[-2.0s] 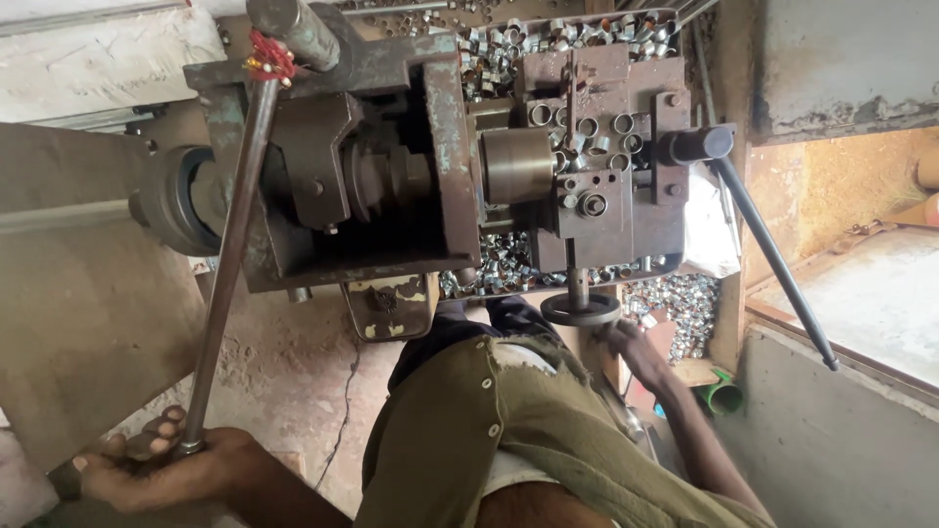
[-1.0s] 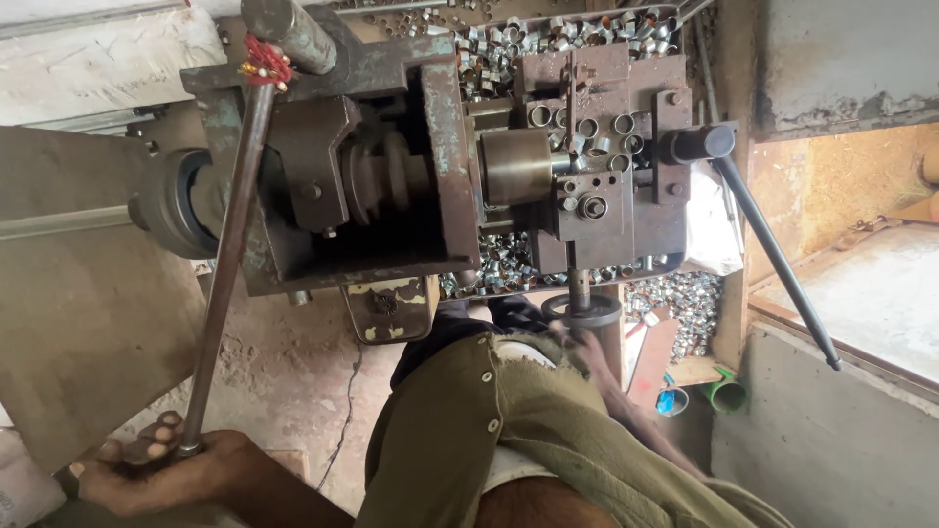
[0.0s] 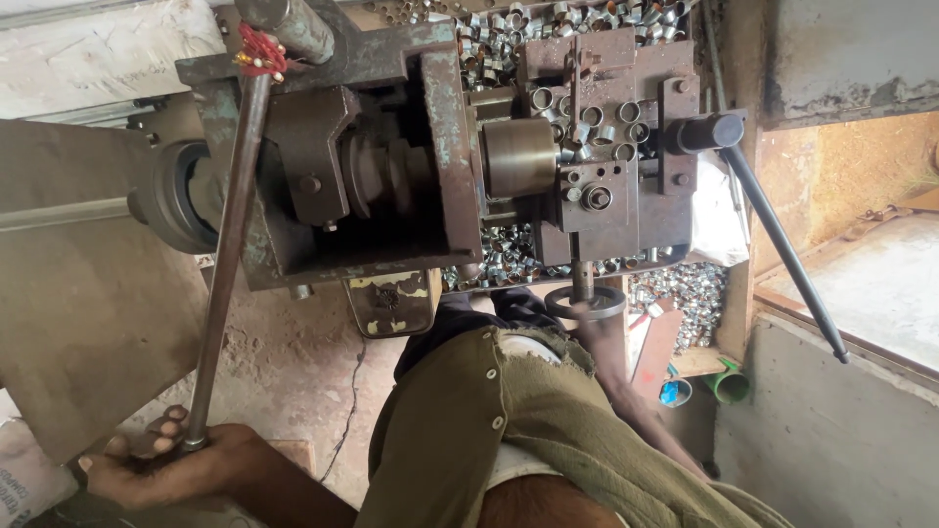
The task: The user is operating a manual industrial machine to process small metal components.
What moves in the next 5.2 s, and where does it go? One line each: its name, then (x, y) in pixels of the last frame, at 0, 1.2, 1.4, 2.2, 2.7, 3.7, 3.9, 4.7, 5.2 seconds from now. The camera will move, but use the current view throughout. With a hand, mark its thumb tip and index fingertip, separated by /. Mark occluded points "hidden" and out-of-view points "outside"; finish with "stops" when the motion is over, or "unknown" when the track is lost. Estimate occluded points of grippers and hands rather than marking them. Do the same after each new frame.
left hand: (141, 435)/(100, 453) (97, 482)/(125, 431) (90, 479)/(125, 435) (143, 436)/(94, 450) (117, 453)/(114, 433) (104, 471)/(99, 433) (119, 464)/(96, 435) (136, 443)/(94, 446) (144, 424)/(90, 442)
right hand: (586, 306)/(572, 322) (596, 310)/(585, 307) (579, 324)/(568, 316) (642, 287)/(615, 328) (600, 319)/(590, 319) (573, 318)/(564, 310) (596, 306)/(585, 300) (628, 294)/(609, 321) (598, 321)/(588, 327)

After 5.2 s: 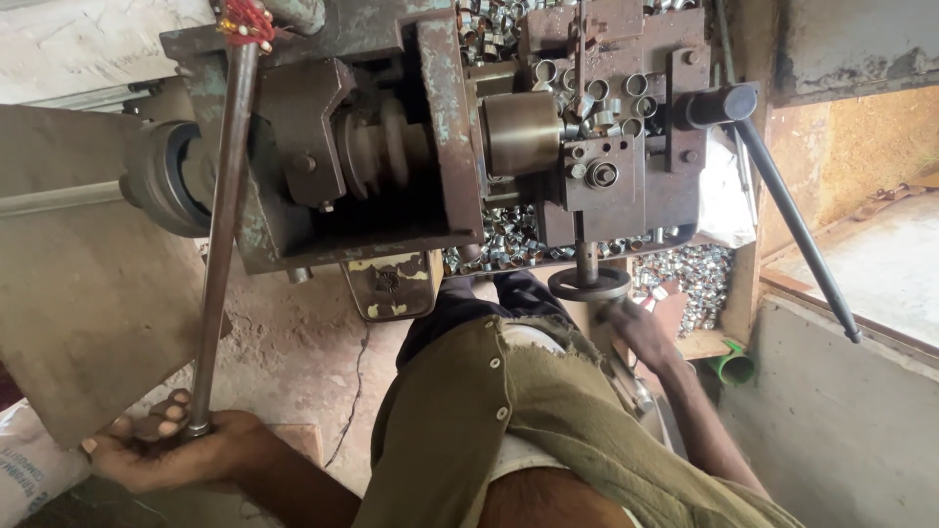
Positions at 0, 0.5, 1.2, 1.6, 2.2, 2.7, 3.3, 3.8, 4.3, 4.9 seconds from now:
long steel lever with red thread: (222, 241) (222, 246) (224, 250) (224, 249) (221, 242) (238, 251) (222, 247) stops
left hand: (148, 419)/(94, 437) (156, 419)/(105, 445) (139, 438)/(103, 436) (148, 430)/(98, 440) (119, 455)/(111, 425) (145, 444)/(123, 435) (149, 420)/(101, 442) (119, 473)/(112, 423) (130, 449)/(121, 428) (129, 447)/(117, 423)
right hand: (604, 309)/(594, 315) (556, 301)/(558, 292) (626, 286)/(597, 295) (653, 279)/(622, 314) (558, 298)/(559, 285) (564, 295)/(563, 283) (580, 299)/(577, 289) (651, 279)/(612, 297) (635, 285)/(613, 308) (578, 311)/(563, 306)

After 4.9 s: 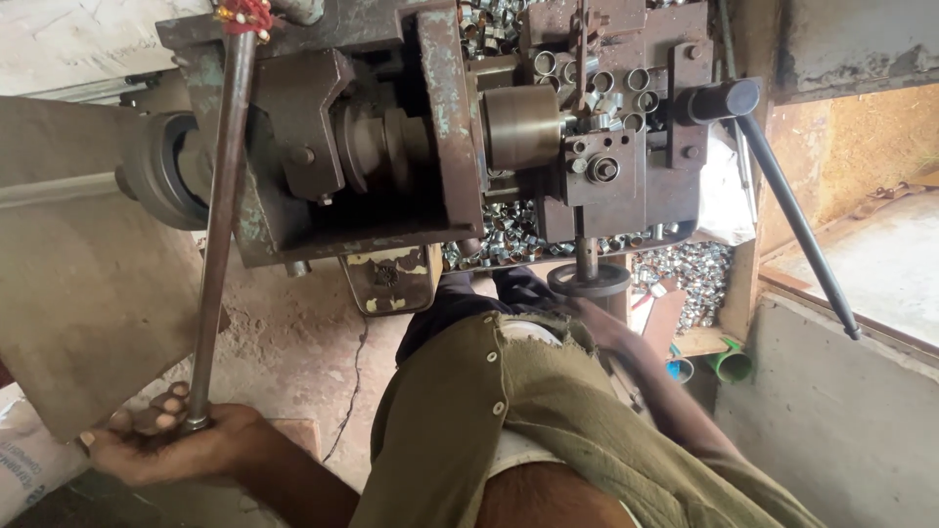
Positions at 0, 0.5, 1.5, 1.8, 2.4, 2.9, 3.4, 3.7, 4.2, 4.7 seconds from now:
left hand: (122, 437)/(110, 413) (131, 431)/(93, 425) (153, 408)/(104, 436) (122, 456)/(114, 419) (129, 427)/(106, 425) (142, 422)/(89, 429) (143, 417)/(102, 427) (147, 413)/(102, 425) (124, 432)/(109, 416) (143, 423)/(100, 414)
right hand: (577, 303)/(562, 297) (577, 303)/(576, 288) (659, 275)/(631, 310) (650, 270)/(620, 310) (592, 303)/(585, 302) (553, 300)/(563, 292) (584, 296)/(574, 297) (654, 275)/(621, 292) (658, 265)/(633, 310) (590, 278)/(589, 282)

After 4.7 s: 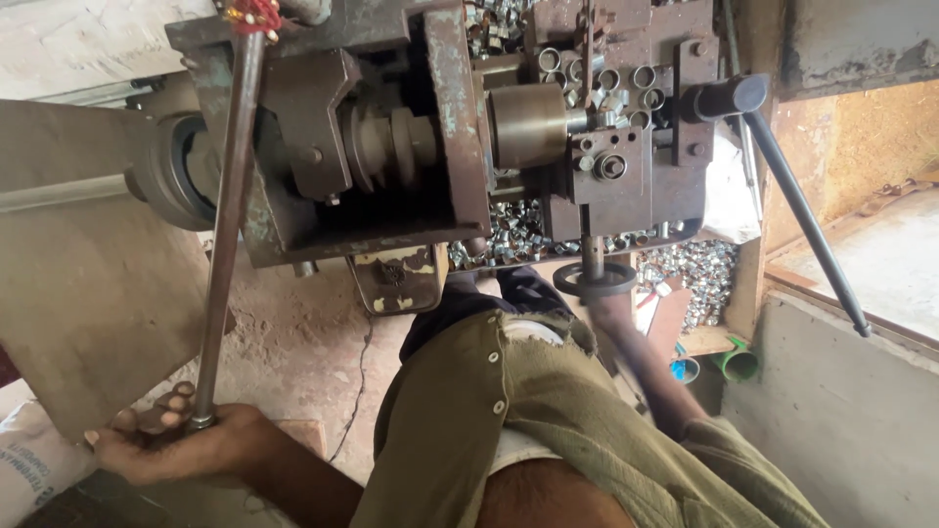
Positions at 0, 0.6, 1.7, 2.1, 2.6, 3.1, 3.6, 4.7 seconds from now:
left hand: (144, 425)/(102, 417) (184, 404)/(126, 439) (145, 426)/(109, 428) (152, 417)/(107, 430) (158, 419)/(107, 432) (179, 406)/(126, 444) (147, 433)/(110, 424) (139, 450)/(111, 431)
right hand: (591, 278)/(590, 282) (591, 283)/(580, 272) (653, 273)/(623, 310) (658, 268)/(629, 311) (580, 288)/(572, 283) (592, 286)/(564, 278) (606, 298)/(597, 293) (643, 274)/(617, 311)

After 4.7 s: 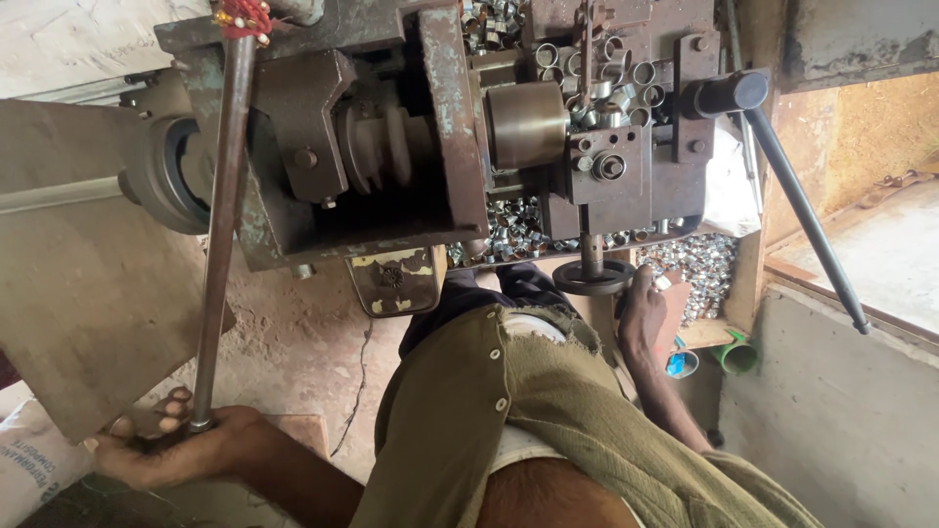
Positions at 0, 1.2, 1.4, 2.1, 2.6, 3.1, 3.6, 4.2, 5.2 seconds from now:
left hand: (133, 444)/(105, 425) (119, 436)/(113, 416) (138, 421)/(99, 423) (141, 426)/(100, 422) (145, 421)/(87, 428) (138, 425)/(93, 421) (146, 413)/(89, 438) (148, 420)/(94, 440) (159, 410)/(105, 438)
right hand: (644, 269)/(617, 307) (589, 301)/(583, 286) (591, 282)/(587, 274) (663, 269)/(634, 306) (614, 277)/(597, 291) (593, 306)/(583, 296) (583, 302)/(576, 286) (635, 280)/(604, 284) (582, 290)/(576, 276)

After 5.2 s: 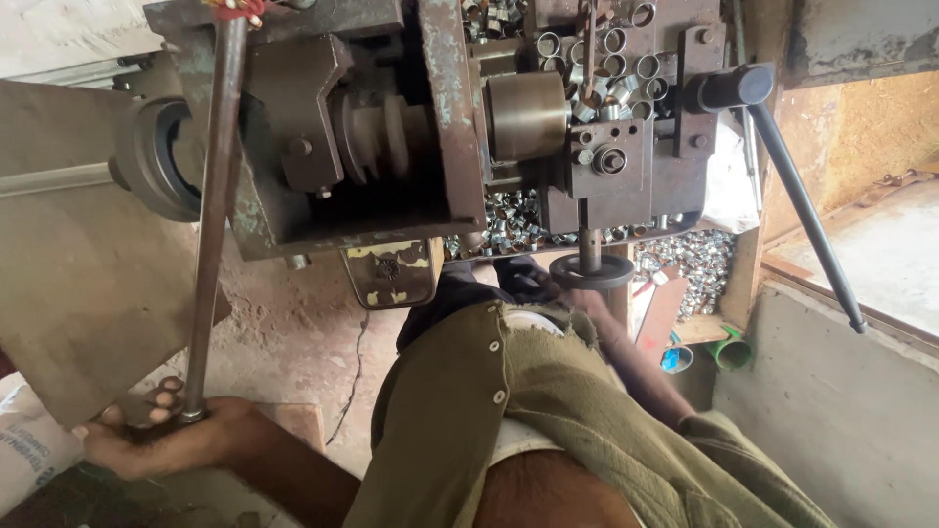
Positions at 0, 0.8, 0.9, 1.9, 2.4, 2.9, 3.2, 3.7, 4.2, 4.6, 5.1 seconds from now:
long steel lever with red thread: (211, 220) (215, 232) (219, 232) (214, 234) (220, 237) (215, 231) (221, 229) (214, 234) stops
left hand: (155, 407)/(100, 435) (152, 420)/(92, 437) (145, 423)/(88, 433) (143, 417)/(93, 435) (133, 440)/(102, 424) (130, 444)/(106, 428) (157, 411)/(102, 435) (149, 418)/(94, 438) (145, 414)/(95, 428) (145, 416)/(95, 435) (135, 438)/(97, 427)
right hand: (582, 284)/(576, 271) (555, 294)/(558, 281) (568, 297)/(565, 287) (656, 269)/(627, 307) (563, 286)/(570, 280) (563, 291)/(559, 291) (559, 282)/(557, 278) (567, 289)/(567, 281) (656, 266)/(614, 283) (654, 263)/(626, 297) (612, 287)/(598, 291)

